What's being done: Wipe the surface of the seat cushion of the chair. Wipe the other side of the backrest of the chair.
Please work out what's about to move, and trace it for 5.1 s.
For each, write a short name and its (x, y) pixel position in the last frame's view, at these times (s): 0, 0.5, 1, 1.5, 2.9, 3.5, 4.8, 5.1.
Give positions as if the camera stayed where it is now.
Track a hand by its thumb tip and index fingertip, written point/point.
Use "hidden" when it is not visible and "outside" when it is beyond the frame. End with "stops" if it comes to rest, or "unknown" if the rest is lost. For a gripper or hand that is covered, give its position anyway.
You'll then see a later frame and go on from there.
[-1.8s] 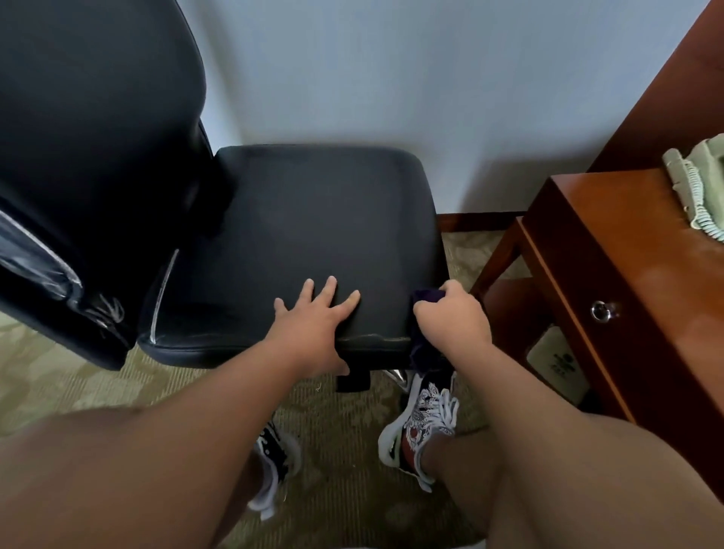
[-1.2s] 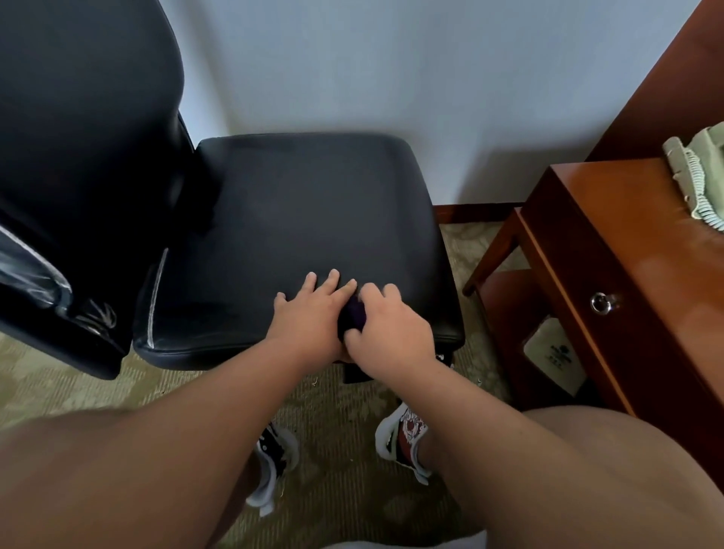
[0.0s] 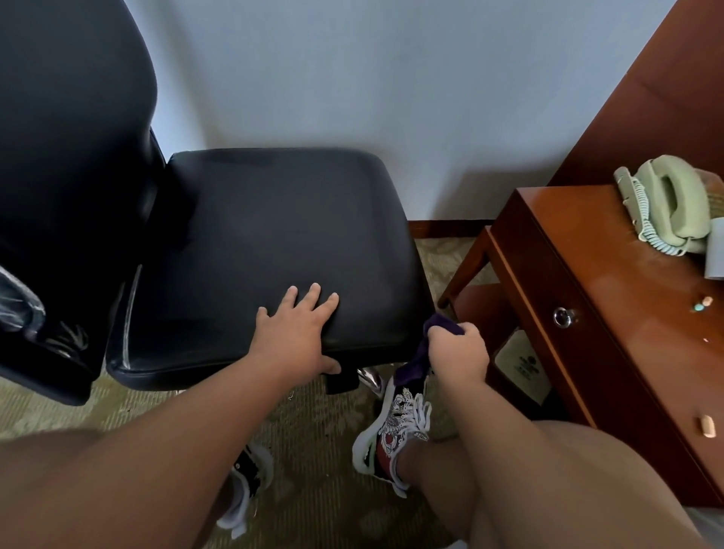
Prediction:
dark purple cloth: (428, 343) (343, 290) (436, 305) (371, 291) (288, 341) (313, 329) (260, 341) (226, 352)
black leather swivel chair: (201, 243) (201, 243) (201, 243) (201, 243) (182, 246) (190, 256) (171, 259) (166, 257)
left hand: (343, 364)/(335, 288) (340, 363)/(335, 290) (337, 366)/(333, 289) (342, 366)/(336, 287) (269, 366)/(272, 303) (307, 354)/(292, 296) (73, 394)/(47, 361) (60, 390)/(42, 385)
right hand: (435, 331)/(440, 329) (333, 294)/(348, 278) (443, 302)/(460, 302) (365, 308)/(377, 272) (280, 355)/(282, 324) (299, 342)/(311, 316) (244, 361)/(256, 329) (213, 377)/(218, 340)

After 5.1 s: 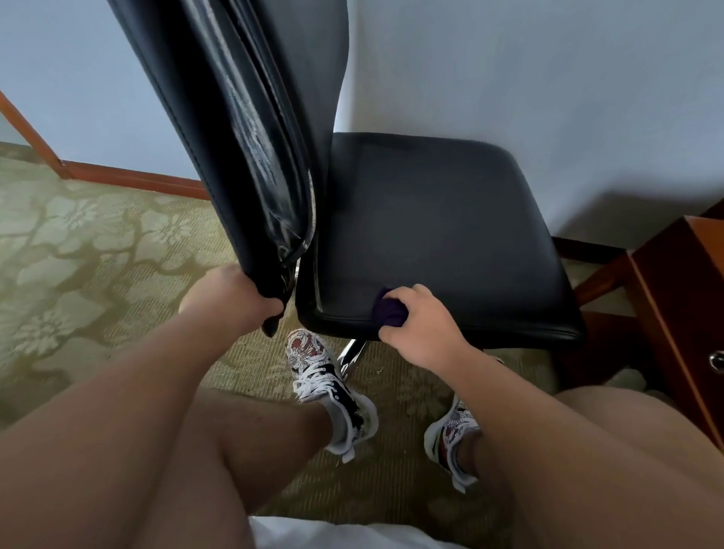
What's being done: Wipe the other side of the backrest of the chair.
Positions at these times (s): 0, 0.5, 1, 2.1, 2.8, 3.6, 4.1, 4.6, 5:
dark purple cloth: (389, 310) (449, 301) (362, 312) (347, 332) (356, 328) (482, 286) (351, 323) (338, 302) (320, 293)
black leather swivel chair: (356, 218) (361, 218) (369, 220) (393, 222) (405, 221) (406, 224) (386, 221) (368, 216) (363, 215)
left hand: (272, 307)/(259, 299) (280, 312)/(269, 309) (294, 315)/(283, 315) (328, 341)/(307, 330) (334, 350)/(317, 334) (345, 354)/(330, 355) (319, 334)/(314, 334) (298, 323)/(292, 320) (285, 315)/(283, 316)
right hand: (378, 328)/(382, 298) (434, 310)/(449, 294) (356, 330)/(361, 302) (343, 353)/(341, 322) (355, 349)/(361, 322) (472, 295)/(486, 288) (349, 349)/(357, 313) (331, 325)/(333, 284) (312, 304)/(320, 290)

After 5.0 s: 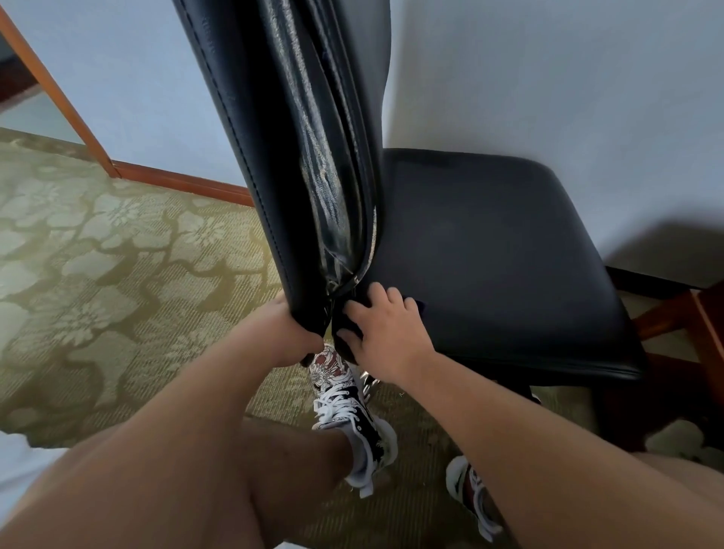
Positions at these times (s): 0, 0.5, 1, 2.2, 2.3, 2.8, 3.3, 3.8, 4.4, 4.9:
dark purple cloth: (351, 316) (345, 305) (347, 295) hidden hidden hidden (388, 251) (369, 319) (417, 333) (418, 342)
black leather swivel chair: (403, 238) (400, 236) (398, 235) (390, 228) (390, 227) (394, 228) (396, 230) (402, 236) (409, 242) (421, 244)
left hand: (314, 338)/(312, 339) (310, 335)/(308, 334) (307, 332)/(306, 334) (301, 325)/(296, 329) (299, 325)/(294, 328) (302, 321)/(298, 320) (299, 322)/(304, 329) (312, 331)/(307, 332) (320, 349)/(316, 348) (338, 360)/(333, 364)
right hand: (343, 327)/(351, 312) (335, 313)/(344, 298) (337, 297)/(340, 280) (342, 265)/(343, 242) (343, 258)/(345, 235) (363, 210)/(371, 205) (326, 273)/(334, 262) (349, 343)/(347, 326) (390, 355)/(404, 320) (413, 380)/(406, 341)

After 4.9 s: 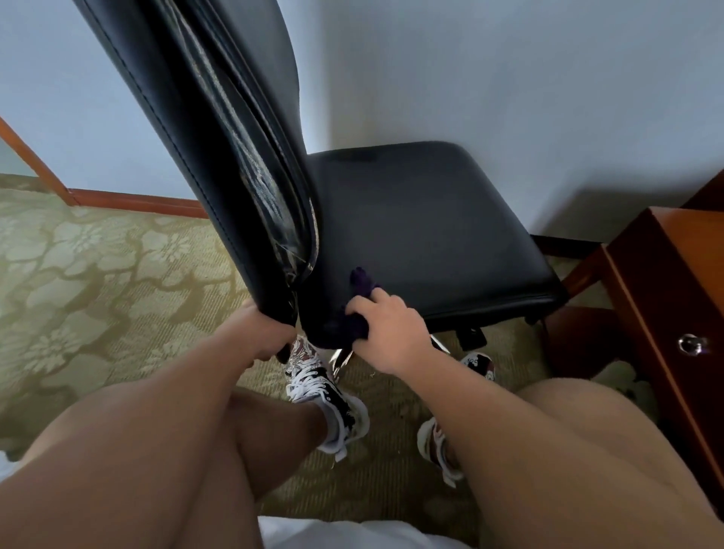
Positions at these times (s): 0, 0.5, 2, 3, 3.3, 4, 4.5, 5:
dark purple cloth: (356, 309) (390, 288) (276, 284) (288, 286) (281, 293) (280, 279) (276, 286) (278, 301)
black leather swivel chair: (348, 224) (348, 225) (326, 218) stops
left hand: (287, 332)/(284, 336) (292, 336)/(265, 307) (250, 291)/(236, 272) (251, 291)/(236, 271) (252, 292)/(234, 269) (250, 291)/(234, 266) (245, 286)/(235, 268) (246, 298)/(239, 271)
right hand: (354, 341)/(346, 309) (382, 308)/(381, 288) (279, 289)/(278, 273) (277, 288)/(288, 276) (272, 298)/(270, 285) (273, 286)/(267, 276) (260, 297)/(260, 281) (272, 301)/(276, 288)

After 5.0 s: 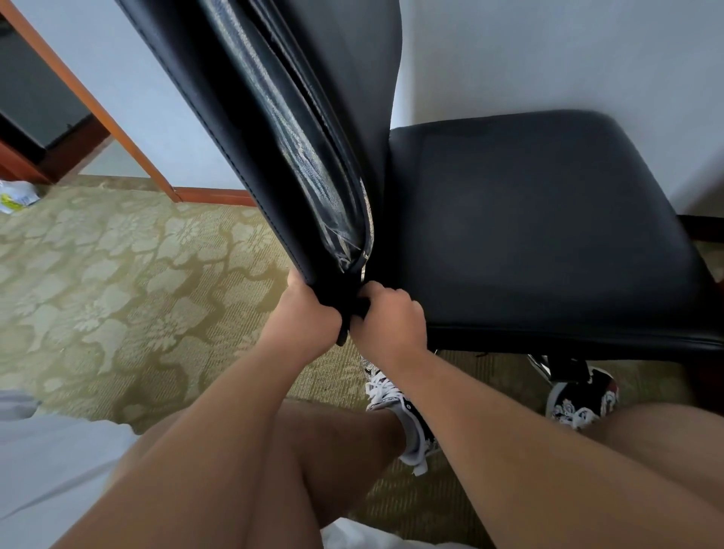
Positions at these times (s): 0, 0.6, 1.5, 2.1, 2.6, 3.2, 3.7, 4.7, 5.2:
dark purple cloth: (360, 307) (412, 271) (363, 316) (362, 297) (353, 342) (376, 292) (380, 305) (460, 319) (458, 320)
black leather swivel chair: (415, 212) (419, 213) (419, 211) (418, 213) (420, 211) (420, 213) (420, 214) (492, 228) (511, 229)
left hand: (327, 307)/(320, 276) (333, 308)/(321, 275) (328, 312)/(321, 281) (327, 308)/(318, 277) (327, 308)/(321, 279) (330, 304)/(323, 279) (336, 309)/(322, 280) (409, 303)/(383, 244) (391, 299)/(361, 240)
right hand: (353, 308)/(358, 293) (404, 272)/(409, 267) (362, 321)/(363, 313) (355, 304)/(358, 289) (365, 354)/(355, 339) (368, 295)/(367, 279) (365, 300)/(371, 281) (430, 316)/(438, 313) (427, 315)/(437, 311)

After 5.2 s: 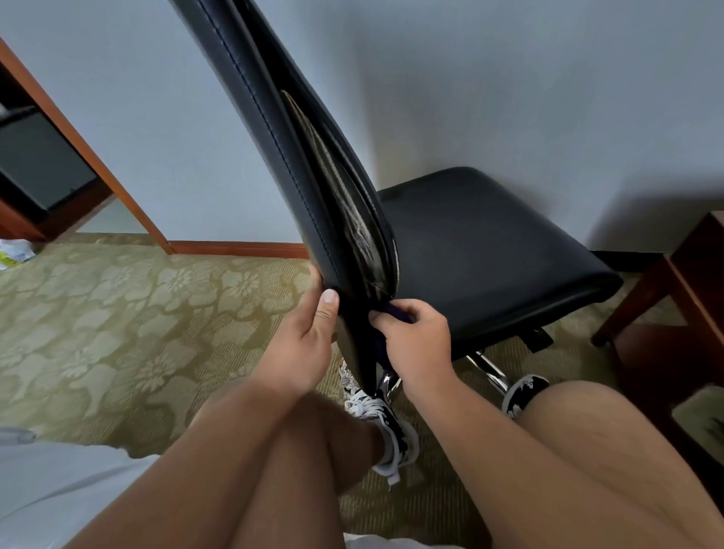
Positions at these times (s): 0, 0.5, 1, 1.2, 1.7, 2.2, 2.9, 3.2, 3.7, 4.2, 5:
dark purple cloth: (391, 314) (399, 317) (414, 297) (411, 303) (418, 308) (420, 305) (418, 279) (418, 301) (410, 246) (416, 259) (423, 271)
left hand: (334, 285)/(323, 260) (344, 292)/(327, 264) (372, 294)/(324, 253) (368, 276)/(295, 236) (371, 286)/(314, 248) (375, 287)/(319, 250) (375, 286)/(321, 243) (370, 284)/(315, 244) (373, 286)/(320, 254) (375, 286)/(318, 246) (369, 284)/(326, 252)
right hand: (370, 311)/(377, 308) (385, 307)/(387, 311) (395, 292)/(403, 293) (393, 297)/(399, 297) (401, 299)/(406, 302) (407, 297)/(403, 291) (411, 271)/(412, 260) (404, 295)/(401, 288) (404, 234)/(401, 218) (407, 247)/(403, 233) (411, 259)/(425, 249)

